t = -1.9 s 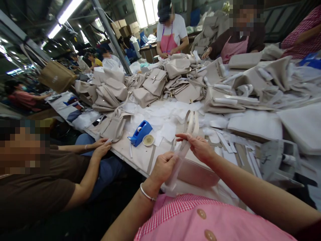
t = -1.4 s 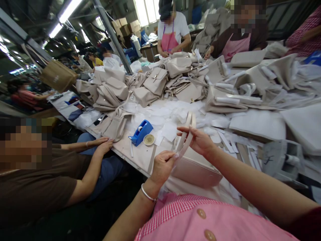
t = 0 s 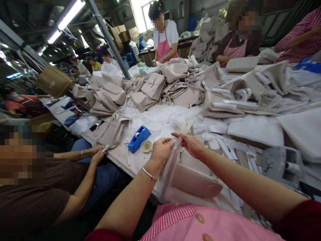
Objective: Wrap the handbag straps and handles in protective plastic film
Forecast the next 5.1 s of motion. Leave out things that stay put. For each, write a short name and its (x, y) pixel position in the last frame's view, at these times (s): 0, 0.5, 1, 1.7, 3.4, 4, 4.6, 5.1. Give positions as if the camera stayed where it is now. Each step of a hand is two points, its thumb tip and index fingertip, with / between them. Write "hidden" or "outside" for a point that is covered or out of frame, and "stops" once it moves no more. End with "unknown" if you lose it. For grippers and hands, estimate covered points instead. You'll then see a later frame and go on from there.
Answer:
beige handbag with straps: (197, 173) (193, 170) (190, 173) (195, 177) (191, 175) (191, 176) (188, 174) (192, 171)
translucent plastic film strip: (169, 167) (168, 157) (167, 154) (168, 173) (166, 168) (155, 200) (164, 175) (166, 169)
left hand: (175, 143)/(173, 140) (177, 135)/(177, 132) (174, 133)/(175, 130) (179, 143)/(178, 141) (171, 167)/(171, 165) (148, 212)/(143, 206) (172, 158)/(171, 162) (174, 148)/(172, 151)
right hand: (180, 134)/(173, 135) (190, 116)/(183, 119) unknown

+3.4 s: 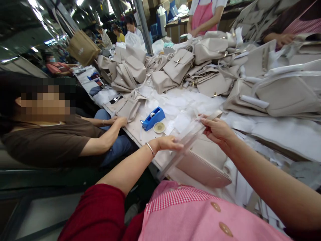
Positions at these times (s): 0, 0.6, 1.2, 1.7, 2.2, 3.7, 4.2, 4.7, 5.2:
translucent plastic film strip: (178, 149) (162, 171) (175, 154) (177, 150) (178, 149) (185, 146) (188, 145) (188, 147) (186, 148)
left hand: (185, 149)/(184, 147) (153, 179)/(150, 174) (186, 141)/(183, 145) (190, 133)/(186, 136) (195, 130)/(192, 131) (201, 127)/(202, 128) (200, 129)/(201, 130) (201, 128)/(201, 130) (203, 131)/(201, 130)
right hand: (200, 120)/(200, 116) (182, 139)/(182, 135) (195, 128)/(190, 126) (196, 126)/(192, 125) (203, 124)/(200, 124) (204, 133)/(204, 134) (212, 132)/(211, 133) stops

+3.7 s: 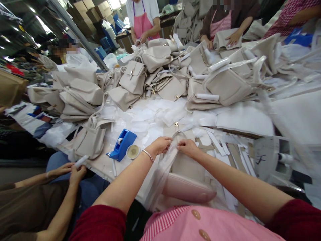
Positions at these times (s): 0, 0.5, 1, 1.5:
right hand: (178, 147)/(178, 149) (184, 143)/(184, 145) stops

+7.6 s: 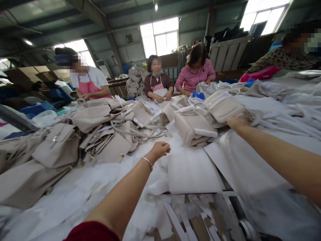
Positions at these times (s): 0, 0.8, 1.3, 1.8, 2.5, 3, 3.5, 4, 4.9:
beige handbag with straps: (225, 107) (217, 117) stops
beige handbag with straps: (114, 147) (110, 144) (108, 143) outside hidden hidden hidden hidden hidden
right hand: (226, 118)/(232, 117) (171, 151)/(169, 152) (168, 159)/(167, 160) (155, 192)/(152, 187) unknown

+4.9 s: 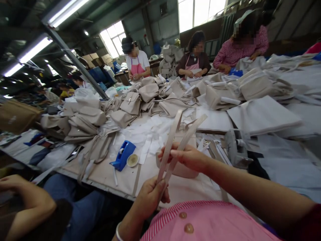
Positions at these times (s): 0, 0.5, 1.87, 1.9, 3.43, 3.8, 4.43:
beige handbag with straps: (179, 155) (166, 153) (172, 147) (173, 147) (174, 161) (172, 159) (173, 155)
translucent plastic film strip: hidden hidden (152, 139) (152, 139) hidden (148, 194) (153, 169)
left hand: (166, 181)/(168, 192) (164, 174)/(168, 182) (151, 134)/(148, 134) (152, 132)/(149, 131) unknown
right hand: (169, 154)/(162, 155) (161, 146)/(160, 147) (173, 139)/(173, 141) (173, 139)/(173, 141) (178, 146)/(178, 145) (172, 143)/(174, 143) unknown

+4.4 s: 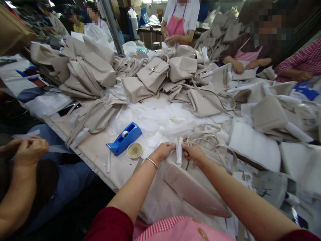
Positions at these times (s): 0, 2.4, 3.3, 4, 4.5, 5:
beige handbag with straps: (198, 177) (209, 177) (211, 180) (208, 185) (208, 185) (206, 184)
translucent plastic film strip: (163, 181) (195, 154) (201, 158) (205, 161) (204, 160) (198, 155)
left hand: (178, 145)/(178, 149) (196, 156)/(192, 158) (201, 162)/(198, 163) (200, 165)/(200, 163) (200, 163)/(202, 155) (198, 157)/(199, 158)

